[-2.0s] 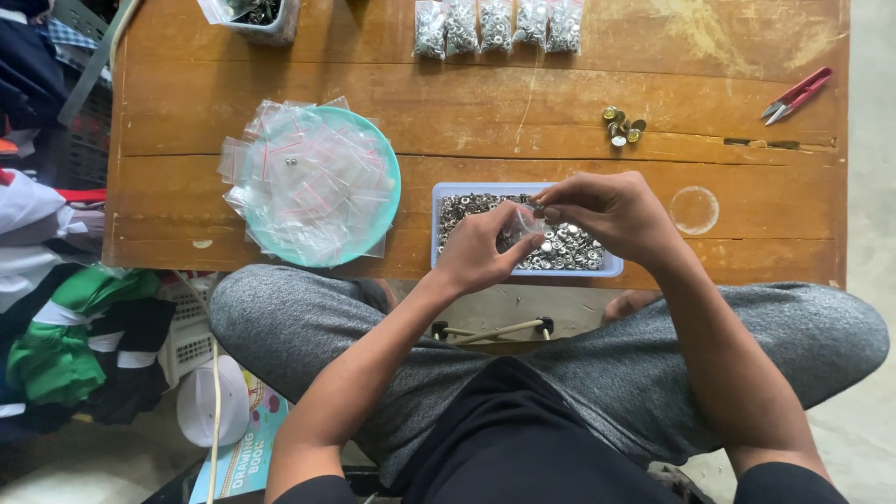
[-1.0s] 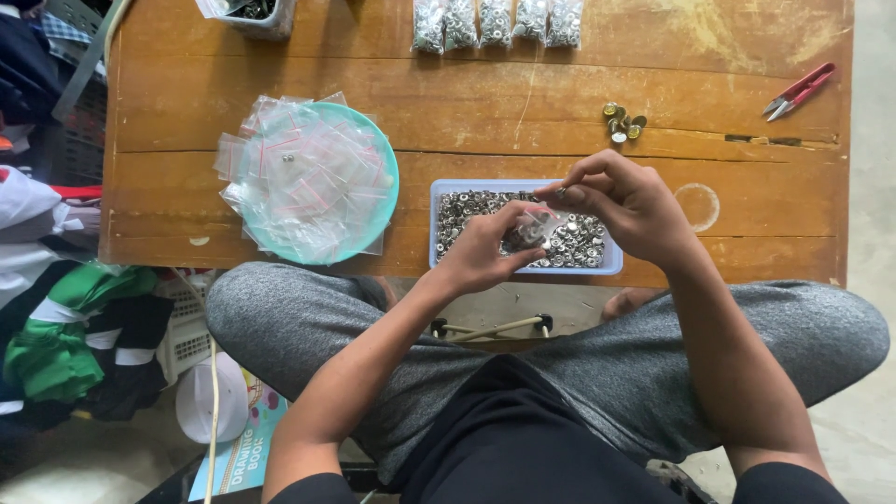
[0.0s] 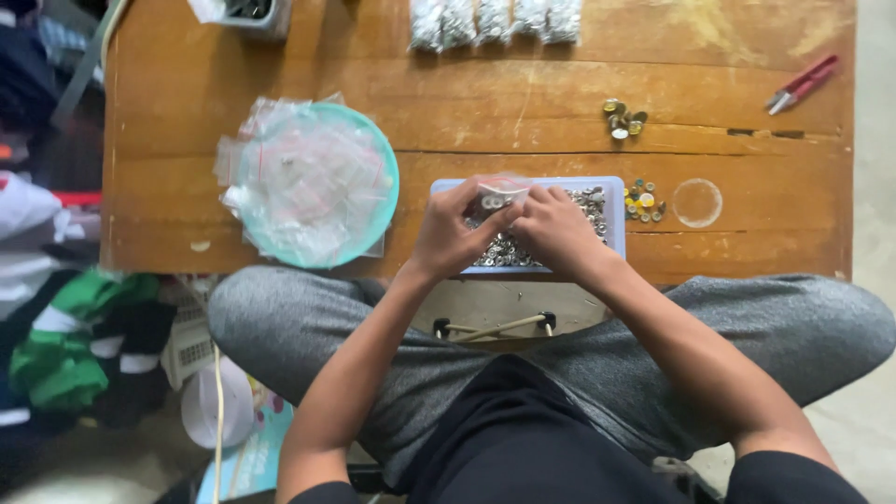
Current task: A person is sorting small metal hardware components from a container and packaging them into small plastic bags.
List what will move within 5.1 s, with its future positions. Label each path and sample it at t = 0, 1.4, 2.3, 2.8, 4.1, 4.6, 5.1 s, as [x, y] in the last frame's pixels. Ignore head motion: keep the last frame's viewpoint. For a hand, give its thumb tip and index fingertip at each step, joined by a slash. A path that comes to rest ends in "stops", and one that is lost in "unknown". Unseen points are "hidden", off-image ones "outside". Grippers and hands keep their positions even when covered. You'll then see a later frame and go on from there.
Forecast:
small clear zip bag of metal fasteners: [494, 200] [488, 193] [478, 191] [479, 191] [515, 214] [501, 204] [490, 205]
left hand: [525, 206]/[506, 195] [497, 199]/[501, 183] [490, 198]/[490, 179] [488, 198]/[488, 180] [526, 228]/[525, 200] [524, 225]/[517, 191] [522, 215]/[512, 201]
right hand: [509, 229]/[519, 229] [646, 172]/[659, 179] [542, 224]/[517, 222] [555, 191]/[549, 203] [544, 203]/[532, 185] [528, 225]/[521, 222] [542, 210]/[534, 207]

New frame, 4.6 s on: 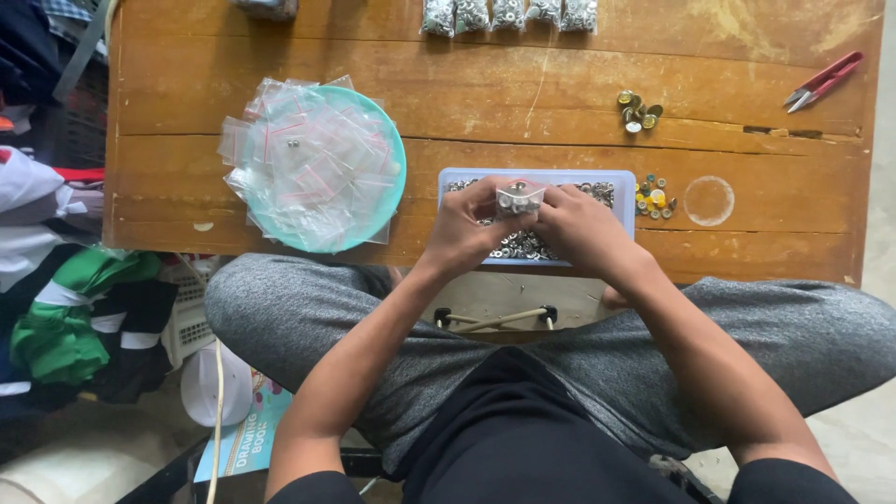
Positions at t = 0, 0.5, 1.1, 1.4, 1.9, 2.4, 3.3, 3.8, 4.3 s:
small clear zip bag of metal fasteners: [517, 200] [505, 201] [516, 199] [528, 210] [532, 215] [534, 207] stops
left hand: [539, 222]/[534, 187] [537, 211]/[527, 197] [537, 209]/[527, 193] [543, 223]/[538, 204] [546, 232]/[540, 207] [538, 229]/[540, 203] [542, 233]/[535, 210] stops
right hand: [540, 222]/[533, 218] [555, 207]/[547, 203] [557, 216]/[545, 208] [561, 206]/[551, 191] [564, 207]/[549, 192] [565, 212]/[563, 203] [559, 221]/[568, 223] [559, 207]/[562, 209] [565, 184]/[550, 180]

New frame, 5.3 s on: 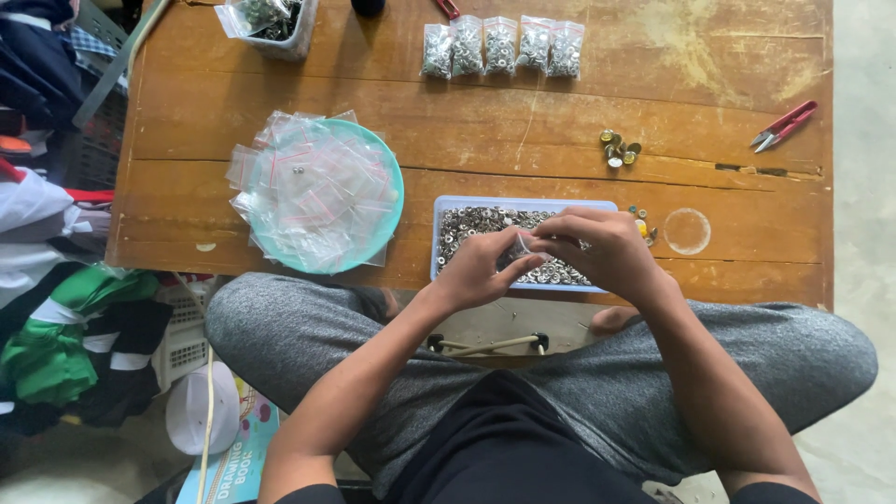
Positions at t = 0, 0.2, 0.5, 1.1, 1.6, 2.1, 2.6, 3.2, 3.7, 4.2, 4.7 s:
small clear zip bag of metal fasteners: [521, 248] [519, 242] [524, 240] [496, 225] [505, 233] [521, 252] [525, 255] [496, 230] [484, 228] [505, 243] [511, 249]
left hand: [540, 262]/[533, 250] [540, 260]/[538, 237] [533, 265]/[530, 234] [527, 236]/[509, 226] [533, 243]/[516, 232] [542, 267]/[531, 240] [537, 272]/[543, 247] [526, 236]/[523, 220] [516, 228]/[502, 224] [529, 252]/[514, 239] [536, 263]/[521, 239]
right hand: [536, 243]/[531, 235] [545, 222]/[538, 215] [546, 238]/[539, 226] [541, 240]/[536, 237] [544, 223]/[535, 216] [535, 232]/[526, 227] [557, 215]/[560, 205] [505, 262]/[507, 245] [545, 247]/[538, 242] [544, 230]/[534, 220] [536, 243]/[519, 232]

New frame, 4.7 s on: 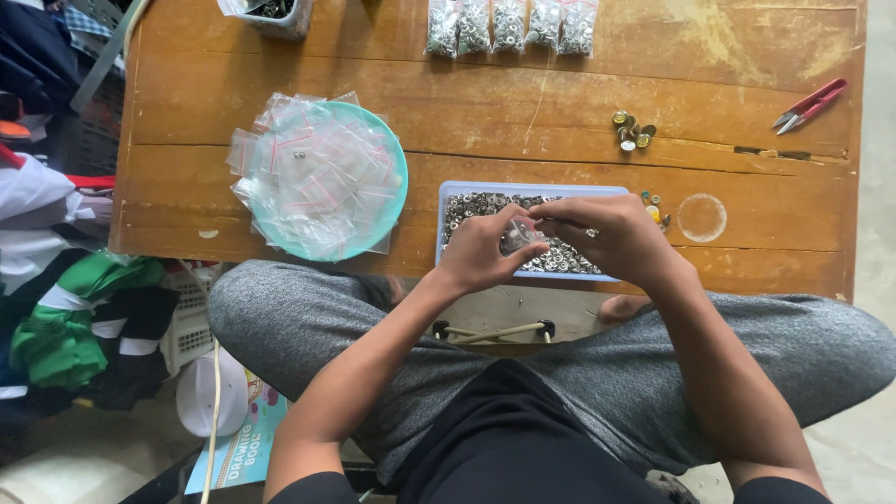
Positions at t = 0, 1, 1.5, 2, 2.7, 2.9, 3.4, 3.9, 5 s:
small clear zip bag of metal fasteners: [521, 235] [505, 211] [500, 211] [496, 206] [513, 227] [510, 220] [510, 228] [524, 241] [518, 221]
left hand: [547, 250]/[531, 225] [534, 235]/[528, 189] [523, 223]/[520, 202] [520, 206]/[519, 196] [535, 238]/[526, 239] [538, 227]/[530, 221] [534, 236]/[525, 220] [546, 256]/[530, 233] [539, 233]/[539, 214]
right hand: [547, 229]/[531, 217] [529, 256]/[531, 209] [562, 228]/[549, 218] [567, 222]/[556, 218] [569, 238]/[569, 230] [552, 249]/[546, 234] [561, 233]/[552, 224] [545, 234]/[532, 223] [550, 237]/[549, 227]

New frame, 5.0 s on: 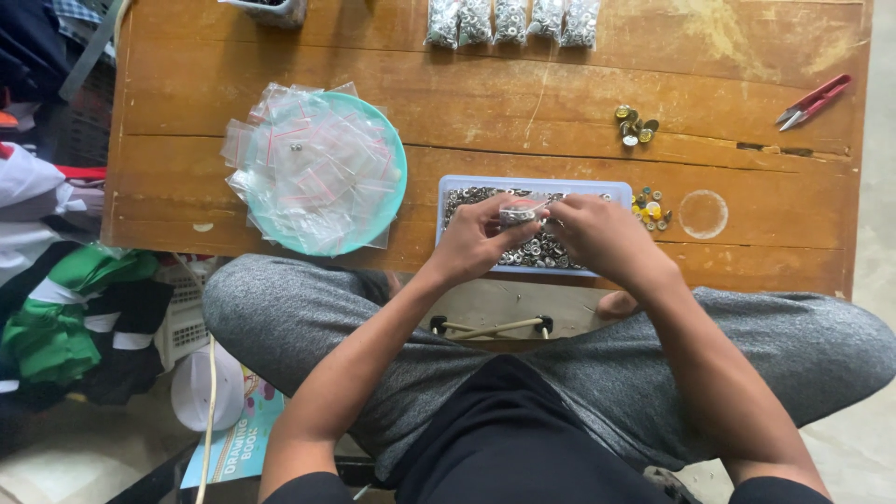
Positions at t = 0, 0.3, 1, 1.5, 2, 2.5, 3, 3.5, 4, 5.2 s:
small clear zip bag of metal fasteners: [519, 216] [516, 212] [526, 216] [531, 225] stops
left hand: [541, 228]/[541, 209] [539, 223]/[541, 205] [536, 228]/[529, 209] [543, 242]/[538, 214] stops
right hand: [551, 232]/[550, 222] [527, 254]/[535, 231] [560, 210]/[551, 196] [557, 225]/[541, 207] [558, 217]/[540, 208] [553, 218]/[544, 212] [545, 214]/[536, 211] [551, 210]/[545, 199] [561, 206]/[544, 203] [544, 215]/[541, 207]

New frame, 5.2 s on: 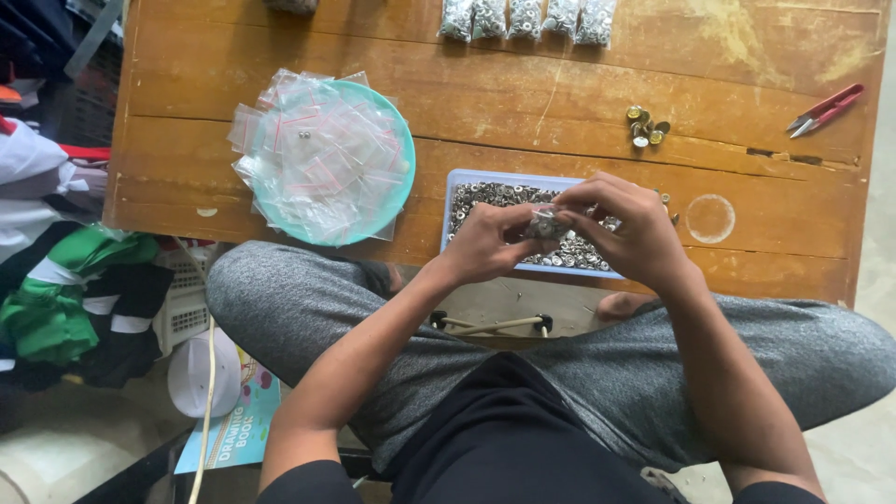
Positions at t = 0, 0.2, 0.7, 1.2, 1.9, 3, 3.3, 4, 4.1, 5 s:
small clear zip bag of metal fasteners: [545, 224] [545, 224] [553, 230] [560, 233] [562, 231] [569, 193] [623, 89] [625, 34] [623, 37] [591, 101]
left hand: [553, 246]/[558, 218] [559, 248]/[564, 212] [560, 253]/[567, 221] [572, 249]/[573, 244] [571, 258]/[572, 234] [559, 225]/[530, 162] [560, 252]/[558, 199] [570, 259]/[583, 246] [560, 252]/[572, 238] [341, 159]/[310, 150]
right hand: [557, 212]/[555, 204] [559, 209]/[559, 201] [563, 206]/[562, 203] [562, 217]/[564, 213] [568, 213]/[571, 211] [590, 177]/[586, 179] [630, 65]/[633, 69] outside [639, 8]/outside [570, 309]/[564, 283]

